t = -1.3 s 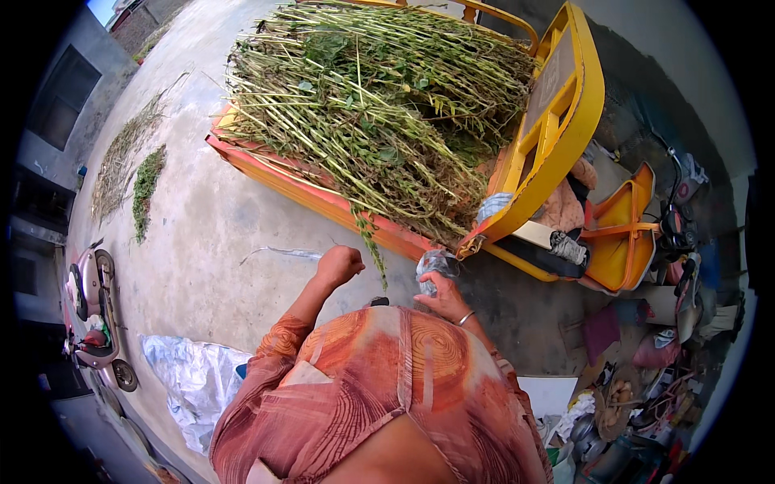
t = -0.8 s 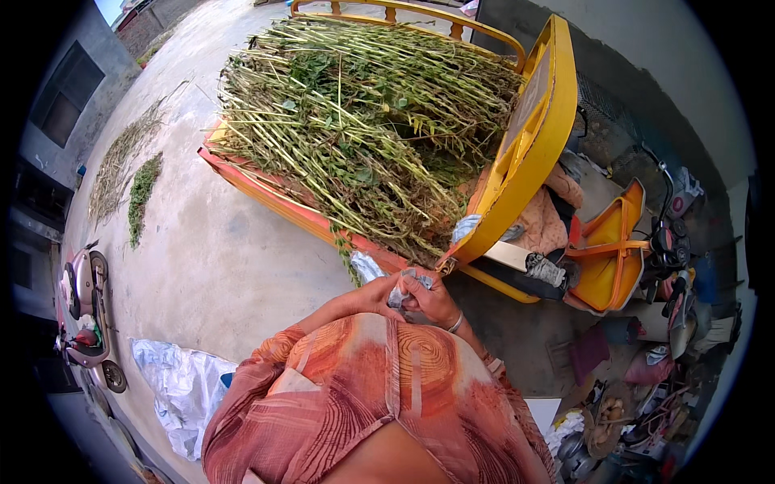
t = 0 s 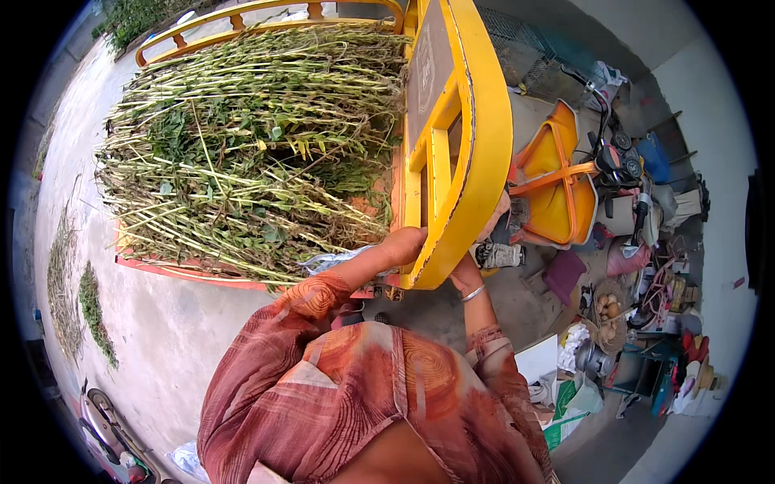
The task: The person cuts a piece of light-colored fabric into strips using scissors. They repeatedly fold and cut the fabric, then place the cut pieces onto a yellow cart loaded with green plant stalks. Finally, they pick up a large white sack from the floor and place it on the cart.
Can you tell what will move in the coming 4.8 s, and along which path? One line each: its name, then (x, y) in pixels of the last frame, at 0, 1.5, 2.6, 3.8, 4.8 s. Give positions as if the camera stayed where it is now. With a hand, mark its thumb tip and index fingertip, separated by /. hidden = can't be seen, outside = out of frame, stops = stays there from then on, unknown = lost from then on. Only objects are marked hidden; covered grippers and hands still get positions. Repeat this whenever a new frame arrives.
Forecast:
large white and blue tarp: (186, 459) (186, 459) (186, 459) (265, 475) outside
left hand: (425, 248)/(431, 236) (357, 440)/(359, 439) (233, 459)/(233, 457) (195, 433)/(197, 428) outside/(240, 483)
right hand: (446, 244)/(441, 235) (243, 374)/(244, 372) (153, 436)/(153, 434) (262, 478)/(260, 476) outside

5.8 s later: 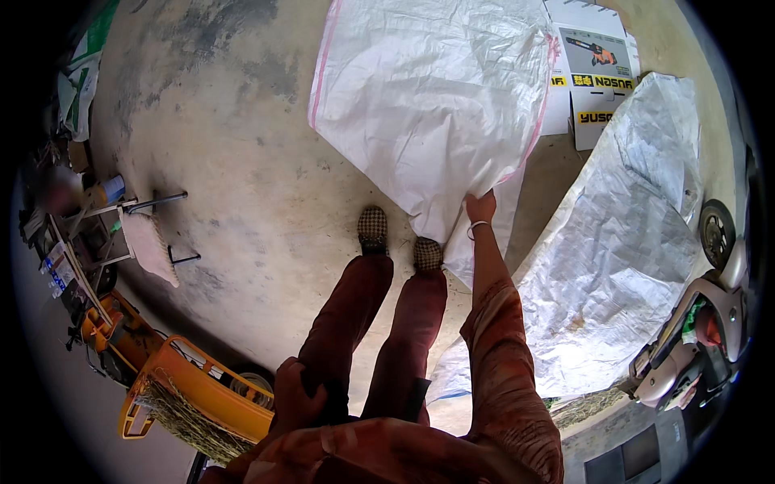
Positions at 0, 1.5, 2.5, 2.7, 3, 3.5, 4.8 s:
white sack with red print: (436, 109) (363, 475) (368, 468) (379, 471) (409, 474) (408, 435) (374, 434)
left hand: (323, 387)/(302, 367) (400, 481)/(394, 479) (410, 483)/(411, 479) outside/(426, 483) outside/(461, 483) (463, 444)/(470, 443) (389, 442)/(393, 439)
right hand: (469, 193)/(479, 181) (317, 478)/(308, 472) (294, 465)/(295, 465) (303, 471)/(304, 472) (326, 473)/(329, 474) (359, 439)/(359, 437) (274, 429)/(274, 426)

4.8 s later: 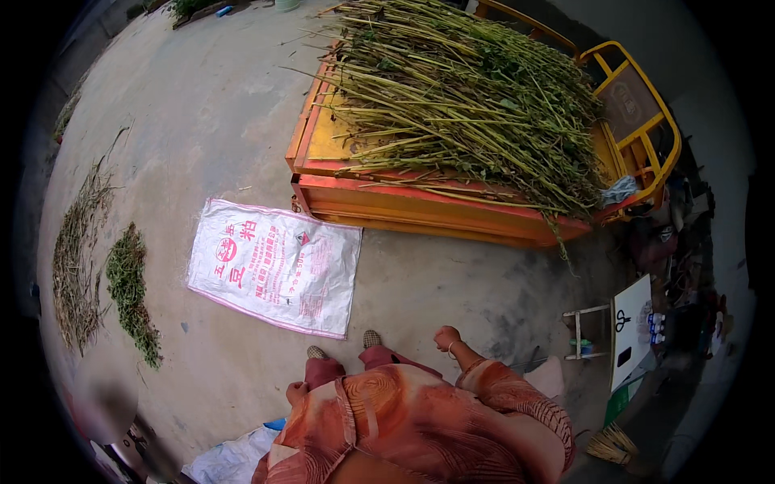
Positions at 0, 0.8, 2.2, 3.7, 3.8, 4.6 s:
single green plant stalk: hidden (539, 100) (529, 100) (562, 62) (571, 61) (482, 77)
left hand: (304, 382)/(302, 383) (407, 211)/(406, 222) (414, 153)/(407, 152) (479, 99)/(479, 98) (480, 99)/(479, 97) (467, 101)/(465, 96)
right hand: (434, 341)/(433, 340) (507, 236)/(494, 250) (555, 127)/(554, 127) (580, 70)/(578, 75) (587, 68)/(585, 74) (508, 78)/(505, 75)

